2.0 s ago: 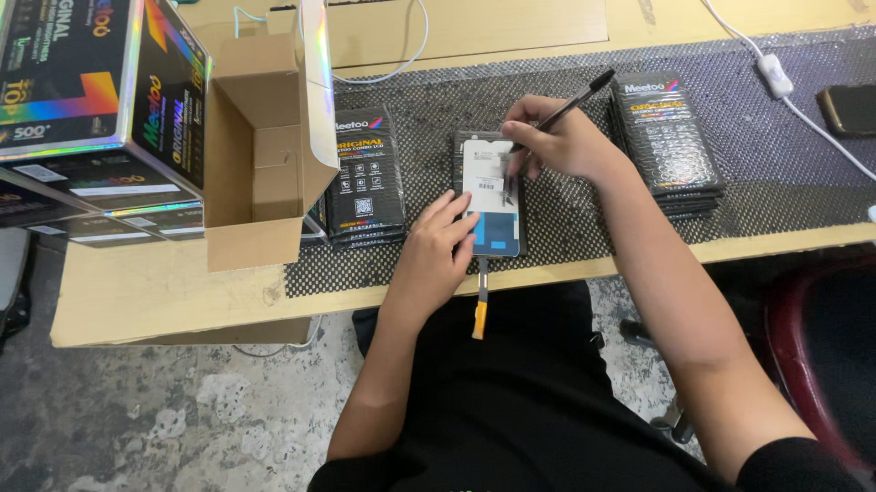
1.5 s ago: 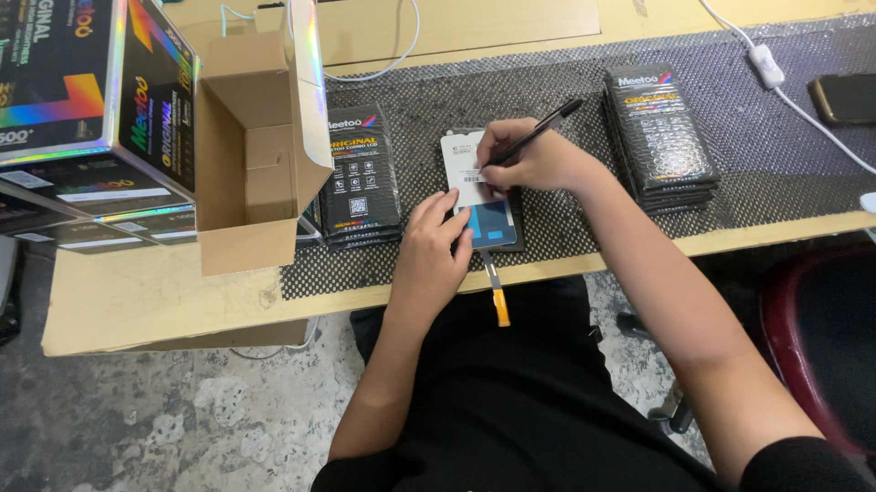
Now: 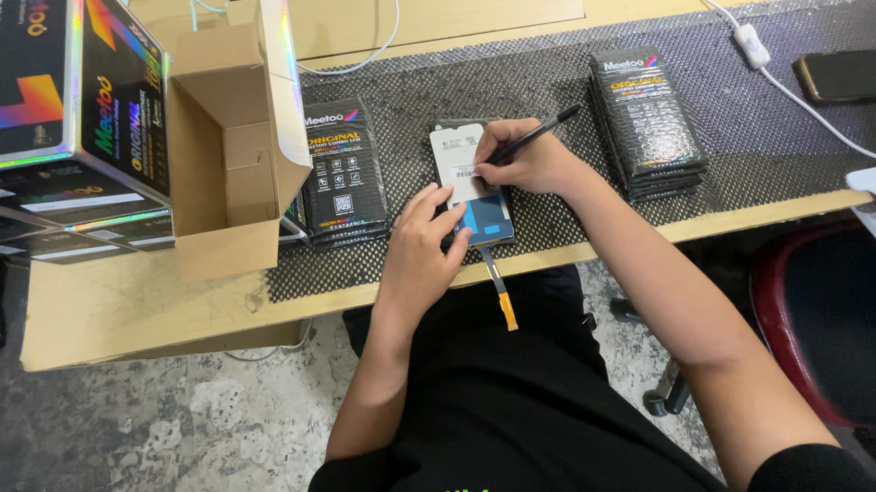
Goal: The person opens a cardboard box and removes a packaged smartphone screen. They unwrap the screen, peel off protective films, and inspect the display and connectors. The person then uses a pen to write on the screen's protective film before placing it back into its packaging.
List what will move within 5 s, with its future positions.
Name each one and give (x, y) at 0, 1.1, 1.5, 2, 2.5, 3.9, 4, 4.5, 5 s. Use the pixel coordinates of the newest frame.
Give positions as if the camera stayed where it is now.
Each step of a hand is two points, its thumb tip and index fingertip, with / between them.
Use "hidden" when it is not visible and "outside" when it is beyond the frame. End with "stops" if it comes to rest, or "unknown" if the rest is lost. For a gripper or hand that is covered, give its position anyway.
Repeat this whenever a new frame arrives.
black pen: (527, 139) (530, 139) (530, 138) (531, 138) (532, 139) (518, 85) (525, 89) (534, 84) (529, 99)
left hand: (470, 231)/(466, 208) (470, 230)/(466, 207) (469, 230)/(465, 207) (469, 230)/(466, 208) (469, 231)/(466, 208) (466, 224)/(462, 207) (462, 220)/(464, 205) (451, 217)/(466, 204) (454, 271)/(469, 203)
right hand: (473, 171)/(477, 161) (472, 176)/(478, 164) (474, 174)/(480, 163) (475, 171)/(479, 162) (476, 172)/(480, 163) (500, 121)/(535, 29) (495, 133)/(556, 20) (506, 117)/(557, 16) (514, 129)/(508, 115)

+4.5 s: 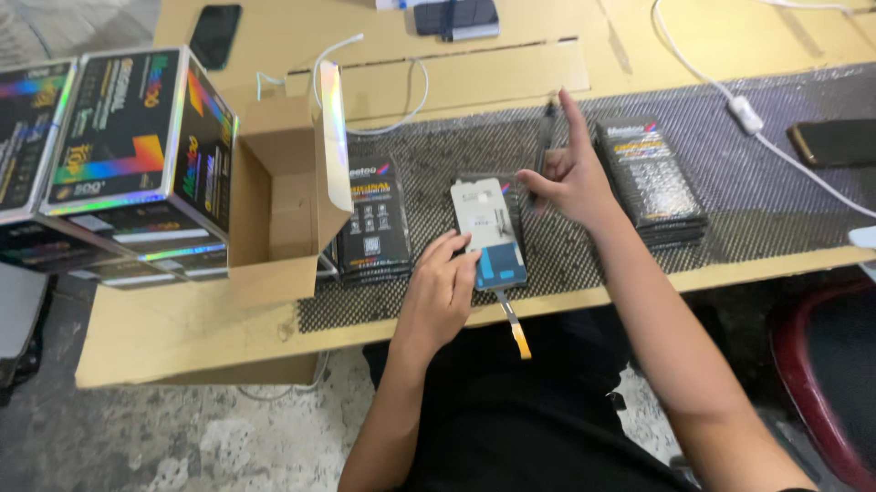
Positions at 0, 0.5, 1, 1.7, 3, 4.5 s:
black pen: (543, 148) (540, 159) (552, 170) (557, 187) (593, 196) (593, 196)
smartphone screen with orange flex cable: (489, 234) (488, 237) (488, 238) (483, 233) (474, 219) (612, 192)
black Meetoo bubble pouch: (515, 216) (515, 216) (515, 216) (515, 216) (452, 209) (500, 273)
left hand: (468, 260)/(482, 249) (470, 311)/(485, 248) (499, 301)/(484, 253) (489, 279)/(468, 238) (468, 255)/(445, 222) (529, 327)/(463, 220)
right hand: (519, 175)/(563, 93) (527, 185)/(522, 173) (533, 194)/(535, 185) (527, 238)/(554, 199) (494, 278)/(490, 234) (593, 240)/(586, 229)

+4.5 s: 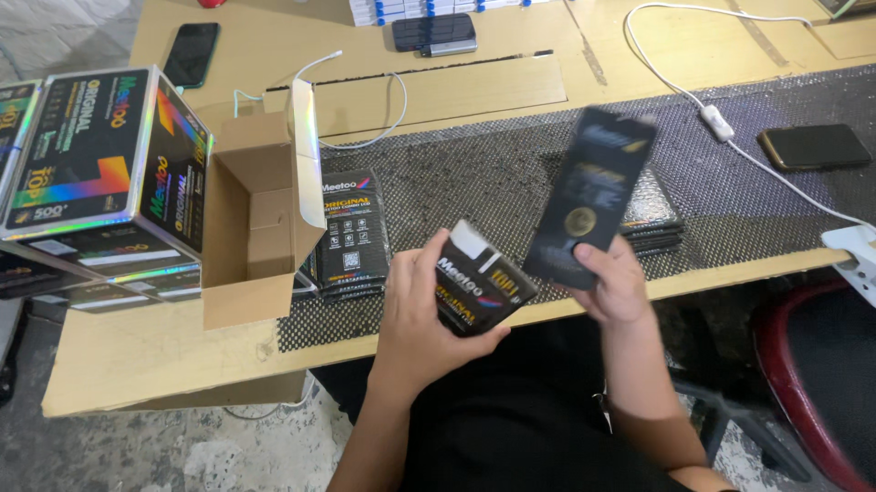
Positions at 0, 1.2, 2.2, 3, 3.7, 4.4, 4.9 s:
smartphone screen with orange flex cable: (590, 198) (546, 211) (515, 246) (554, 208) (573, 203) (580, 193) (527, 234)
black Meetoo bubble pouch: (476, 284) (489, 279) (492, 275) (483, 274) (478, 271) (477, 273) (496, 277)
left hand: (511, 336)/(441, 230) (511, 309)/(450, 221) (512, 313)/(450, 224) (503, 309)/(449, 224) (495, 304)/(445, 222) (505, 305)/(442, 224) (516, 311)/(463, 226)
right hand: (573, 247)/(566, 235) (501, 292)/(503, 238) (496, 309)/(489, 272) (627, 187)/(608, 203) (661, 191)/(639, 191) (670, 183)/(649, 181) (570, 232)/(561, 255)

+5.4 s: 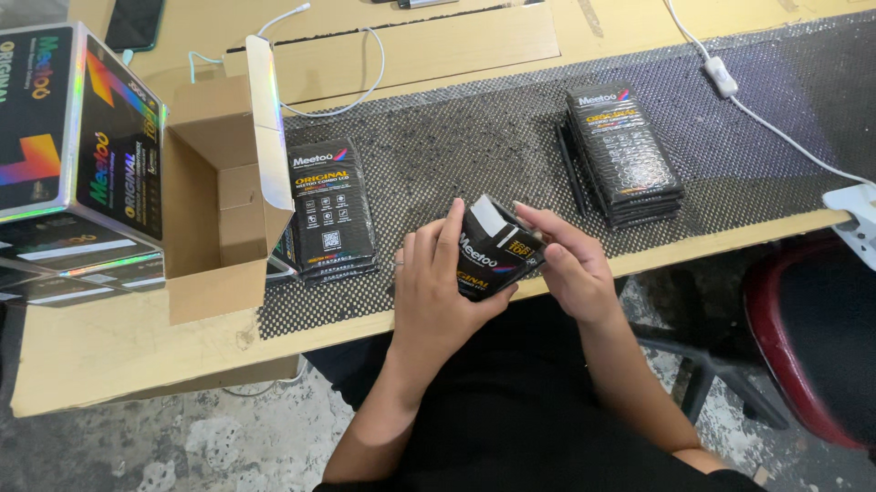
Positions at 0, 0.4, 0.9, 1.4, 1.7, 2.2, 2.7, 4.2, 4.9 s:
black Meetoo bubble pouch: (493, 253) (494, 252) (544, 203) (681, 116) (647, 137) (643, 143) (635, 140) (633, 147) (633, 147)
black Meetoo bubble pouch: (328, 204) (328, 204) (328, 204) (328, 204) (328, 204) (328, 204) (328, 204) (409, 235) (463, 227)
left hand: (520, 289)/(457, 199) (522, 295)/(448, 198) (527, 256)/(461, 175) (647, 233)/(638, 162) (630, 245)/(626, 173) (636, 254)/(631, 177) (633, 250)/(630, 178) (383, 296)/(396, 290) (463, 286)/(417, 208)
right hand: (549, 247)/(523, 204) (519, 304)/(515, 205) (532, 269)/(542, 222) (675, 145)/(686, 127) (657, 159)/(667, 136) (666, 164)/(673, 142) (674, 157)/(690, 133) (506, 252)/(496, 236) (543, 226)/(547, 217)

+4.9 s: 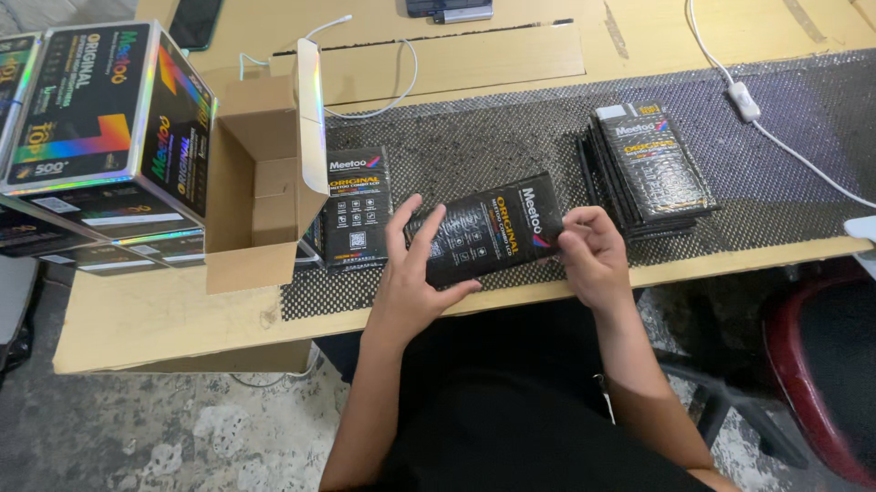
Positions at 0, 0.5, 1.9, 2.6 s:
black Meetoo bubble pouch: (485, 230) (494, 256) (486, 193) (485, 200)
smartphone screen with orange flex cable: hidden hidden (665, 223) (578, 230)
left hand: (481, 283)/(444, 206) (469, 297)/(456, 219) (511, 277)/(468, 228) (480, 257)/(479, 234)
right hand: (562, 234)/(567, 226) (543, 255)/(539, 270) (712, 246)/(706, 221) (634, 234)/(625, 230)

